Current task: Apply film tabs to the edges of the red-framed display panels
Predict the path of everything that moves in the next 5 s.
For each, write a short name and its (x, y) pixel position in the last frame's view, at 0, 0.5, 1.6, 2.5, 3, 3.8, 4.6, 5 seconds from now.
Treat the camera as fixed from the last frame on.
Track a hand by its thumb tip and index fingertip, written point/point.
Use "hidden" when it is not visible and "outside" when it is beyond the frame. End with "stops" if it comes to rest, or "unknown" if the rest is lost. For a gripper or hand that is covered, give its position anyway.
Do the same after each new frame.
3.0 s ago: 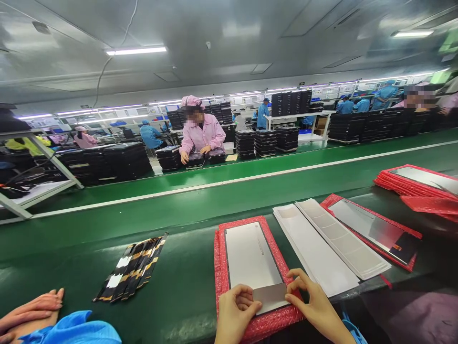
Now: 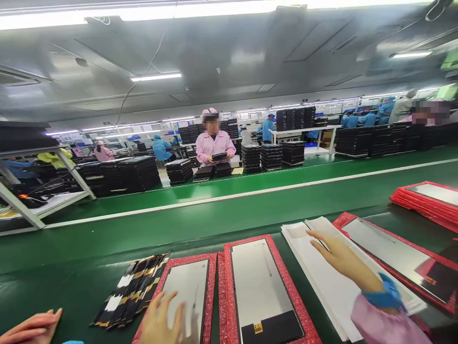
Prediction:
white backing sheet: (329, 282) (329, 282) (325, 263) (324, 263) stops
right hand: (311, 242)/(304, 232) (296, 233)/(295, 229) (299, 227)/(297, 228) (299, 227)/(297, 227) (299, 227)/(295, 228) (300, 227)/(296, 227) (301, 226)/(296, 228) (307, 225)/(304, 227)

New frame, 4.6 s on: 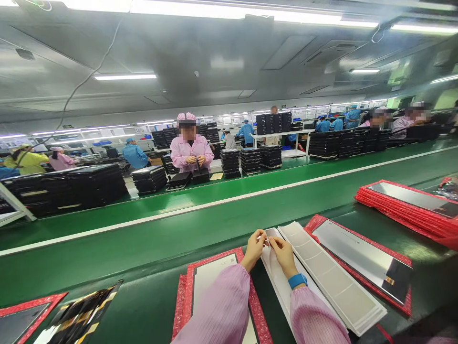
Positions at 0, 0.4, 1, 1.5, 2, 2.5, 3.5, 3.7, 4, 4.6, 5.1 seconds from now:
gray film tab: (272, 236) (274, 233) (296, 228) (253, 300) (238, 342) outside outside stops
white backing sheet: (290, 282) (290, 281) (294, 297) stops
left hand: (267, 233)/(267, 238) (261, 233)/(262, 237) (259, 232)/(259, 236) (244, 300)/(248, 306) outside/(218, 342) outside outside outside outside outside outside
right hand: (271, 238)/(267, 239) (277, 237)/(275, 238) (301, 230)/(299, 230) (254, 327)/(248, 309) (258, 333)/(266, 311) outside/(266, 329) outside/(265, 338) outside/(265, 341) outside/(264, 343) outside outside/(265, 333)

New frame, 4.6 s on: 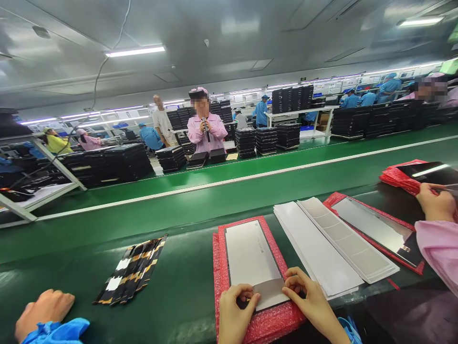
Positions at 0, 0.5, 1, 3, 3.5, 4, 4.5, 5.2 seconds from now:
display panel on red bubble sleeve: (253, 268) (253, 268) (253, 268) hidden (59, 284) stops
white backing sheet: (316, 248) (316, 248) (316, 248) (316, 248) (337, 240) (360, 218) hidden hidden
left hand: (259, 296)/(254, 292) (260, 298)/(253, 292) (259, 304)/(251, 282) unknown
right hand: (285, 287)/(286, 278) (297, 297)/(288, 271) (290, 309)/(285, 283) (342, 250)/(344, 244) (355, 251)/(358, 262) (276, 278)/(272, 270) (319, 276)/(314, 274) (328, 280)/(325, 270)

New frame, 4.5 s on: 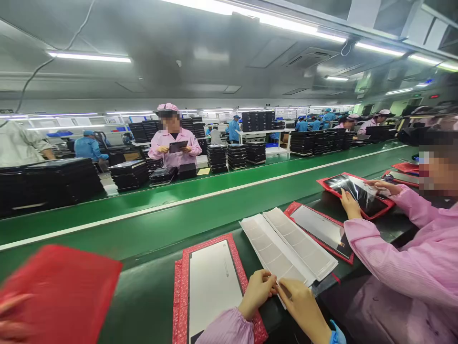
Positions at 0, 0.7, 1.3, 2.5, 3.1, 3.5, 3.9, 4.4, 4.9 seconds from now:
gray film tab: hidden (287, 279) (288, 282) (234, 309) (223, 327) (220, 329) (218, 329) (218, 326) (219, 323)
left hand: (276, 275)/(275, 275) (285, 282)/(276, 273) (285, 280)/(275, 272) (226, 307)/(227, 317) (226, 327)/(213, 333) (229, 324)/(210, 335) (223, 318)/(209, 334) (227, 324)/(209, 331) (226, 321)/(210, 332)
right hand: (279, 286)/(276, 285) (286, 288)/(284, 278) (290, 280)/(286, 267) (239, 322)/(242, 297) outside/(242, 315) (231, 343)/(236, 322) (236, 324)/(240, 311) outside/(238, 332) (232, 331)/(241, 325)

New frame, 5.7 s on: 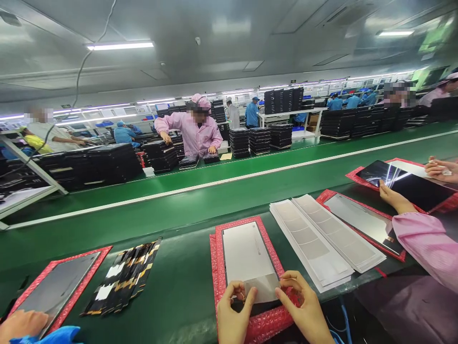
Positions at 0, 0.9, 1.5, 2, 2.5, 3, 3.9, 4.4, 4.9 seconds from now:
gray film tab: (262, 289) (266, 289) (265, 295) (266, 296) (266, 296) (266, 296) (261, 298) stops
left hand: (254, 287)/(247, 296) (258, 297)/(253, 297) (253, 301)/(250, 300) (253, 301)/(252, 300) (252, 303)/(252, 301) (251, 303)/(252, 301) (262, 316)/(257, 291) (246, 318)/(237, 291) (224, 276)/(219, 271)
right hand: (278, 289)/(282, 281) (282, 288)/(281, 279) (283, 293)/(284, 275) (286, 293)/(284, 276) (286, 294)/(284, 279) (285, 293)/(285, 281) (278, 315)/(277, 285) (283, 306)/(289, 276) (266, 308)/(266, 280)

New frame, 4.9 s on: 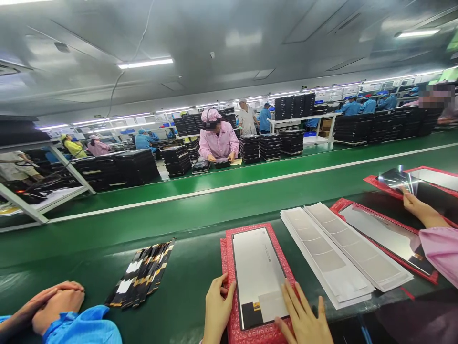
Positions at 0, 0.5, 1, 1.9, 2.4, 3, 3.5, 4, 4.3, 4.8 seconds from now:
display panel on red bubble sleeve: (259, 277) (251, 282) (206, 282) (91, 283) stops
gray film tab: hidden hidden hidden (334, 258) (335, 261) (334, 263) (366, 244) (286, 274) (278, 285) (275, 287)
white sheet of gray film tabs: (323, 253) (323, 253) (323, 253) (326, 245) (327, 242) (319, 246) (324, 252) stops
left hand: (235, 281)/(230, 275) (224, 277)/(224, 285) unknown
right hand: (278, 318)/(277, 289) (276, 320)/(271, 292) (327, 271)/(324, 256) (325, 266)/(320, 264) (328, 262)/(324, 265) (329, 260)/(326, 266) (368, 241)/(368, 244) (295, 294)/(291, 278) (287, 281)/(290, 276) (294, 285)/(293, 266)

